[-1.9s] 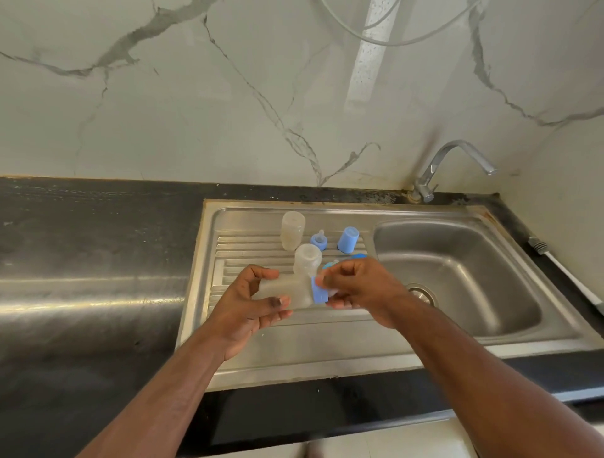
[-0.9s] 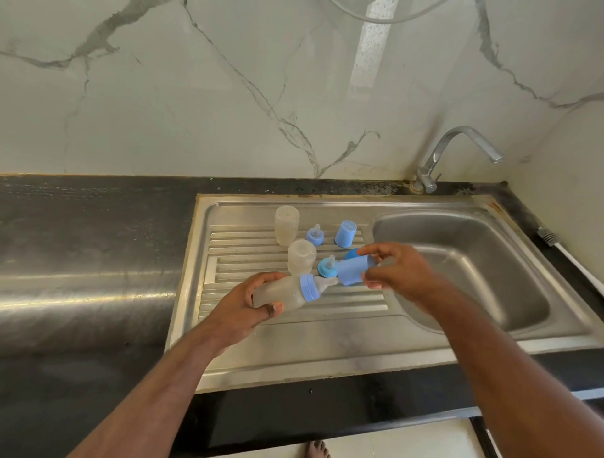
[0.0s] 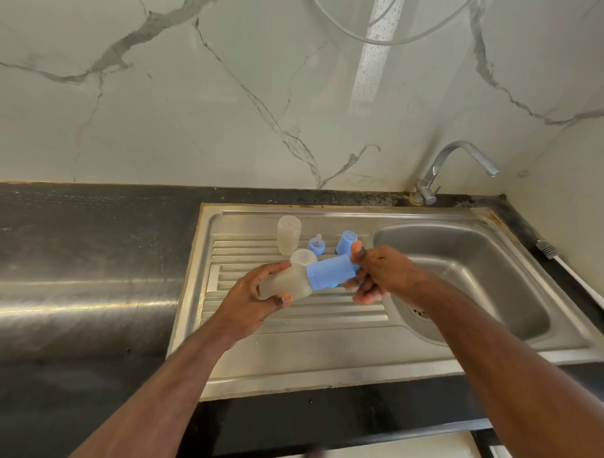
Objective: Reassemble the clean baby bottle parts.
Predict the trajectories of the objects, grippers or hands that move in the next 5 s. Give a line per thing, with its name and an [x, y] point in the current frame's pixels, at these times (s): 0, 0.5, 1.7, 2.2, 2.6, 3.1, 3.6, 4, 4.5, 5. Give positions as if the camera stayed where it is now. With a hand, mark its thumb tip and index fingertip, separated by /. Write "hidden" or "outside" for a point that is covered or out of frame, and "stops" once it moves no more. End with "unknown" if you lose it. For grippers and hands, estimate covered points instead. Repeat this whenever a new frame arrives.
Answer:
tall clear baby bottle: [285, 284] [283, 234] [247, 254] stops
pale blue nipple ring: [313, 277] [305, 212] hidden hidden hidden hidden hidden hidden hidden hidden
pale blue bottle cap: [337, 270] [323, 196] [245, 225] stops
short printed baby bottle: [303, 258] [303, 258] [303, 258] [303, 258] [294, 263] [294, 267] [298, 266] [302, 265] [304, 276] [292, 275]
turquoise nipple ring: [329, 274] [329, 274] [329, 274] [329, 274] [319, 281] [323, 258] [325, 261] [330, 262] [326, 270] [308, 263]
left hand: [291, 297]/[291, 265] [299, 242]/[284, 220] [256, 259]/[242, 241] [272, 270]/[264, 258] [295, 259]/[294, 245] [289, 260]/[292, 256] [298, 263]/[294, 250] [309, 275]/[298, 253] [306, 290]/[303, 262] [296, 291]/[298, 265]
right hand: [346, 252]/[341, 269] [313, 212]/[322, 188] [292, 220]/[296, 203] [333, 259]/[325, 248] [327, 281]/[323, 280] [322, 274]/[315, 248] [321, 257]/[322, 251] [317, 251]/[321, 258] [317, 263]/[321, 264] [352, 270]/[349, 251]

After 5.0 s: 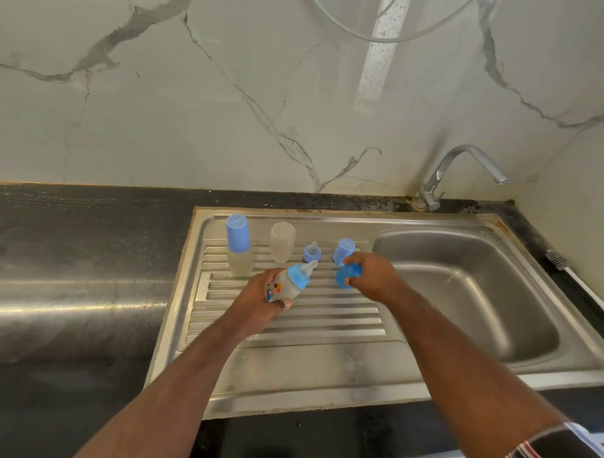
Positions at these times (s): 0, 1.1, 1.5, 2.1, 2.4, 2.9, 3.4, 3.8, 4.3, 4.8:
short printed baby bottle: [282, 287] [283, 283] [280, 284] [278, 283] [273, 283] [276, 275] [292, 268] [287, 261] stops
bright blue domed cap: [348, 276] [306, 269] [302, 268] [293, 262] [281, 262] [284, 250] [301, 243] [290, 243] stops
tall clear baby bottle: [282, 242] [282, 242] [282, 242] [282, 242] [281, 237] [297, 224] [342, 272] [350, 257] [323, 268] [294, 286]
left hand: [286, 303]/[289, 276] [291, 299]/[290, 265] [295, 299]/[288, 268] [292, 295]/[281, 270] [288, 293]/[276, 270] [289, 285]/[280, 266] [303, 279]/[296, 255] [297, 268]/[279, 251] [318, 295]/[303, 268] [306, 303]/[301, 282]
right hand: [348, 280]/[345, 261] [297, 259]/[310, 264] [291, 261]/[308, 265] [293, 276]/[284, 250] [275, 228]/[295, 230] [282, 205]/[280, 201] [290, 249]/[305, 237] [355, 236]/[348, 234] [339, 269]/[328, 267] [315, 262]/[307, 256]

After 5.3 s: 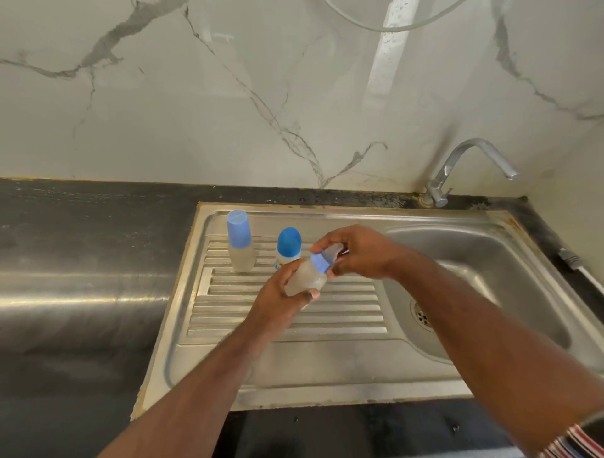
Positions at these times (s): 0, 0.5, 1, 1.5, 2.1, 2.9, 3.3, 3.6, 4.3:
tall clear baby bottle: [305, 279] [313, 281] [316, 274] [316, 277] [303, 283] [311, 279] [317, 275] [324, 269] [321, 275]
pale blue nipple ring: [323, 261] [335, 264] [340, 260] [341, 270] [321, 268] [328, 268] [331, 257] hidden hidden
pale blue bottle cap: [346, 243] [346, 243] [346, 243] [346, 243] [347, 248] [343, 255] [342, 241] [336, 224] [336, 240]
left hand: [321, 292]/[310, 262] [322, 296]/[322, 264] [326, 289]/[322, 257] [324, 290]/[321, 259] [312, 295]/[306, 267] [317, 293]/[314, 263] [329, 280]/[321, 253] [336, 268]/[323, 250] [339, 284]/[325, 261]
right hand: [329, 275]/[312, 250] [326, 272]/[331, 256] [337, 268]/[333, 251] [327, 260]/[343, 271] [345, 243]/[344, 219] [346, 267]/[336, 245] [340, 249]/[341, 208] [327, 253]/[331, 226] [321, 263]/[332, 240]

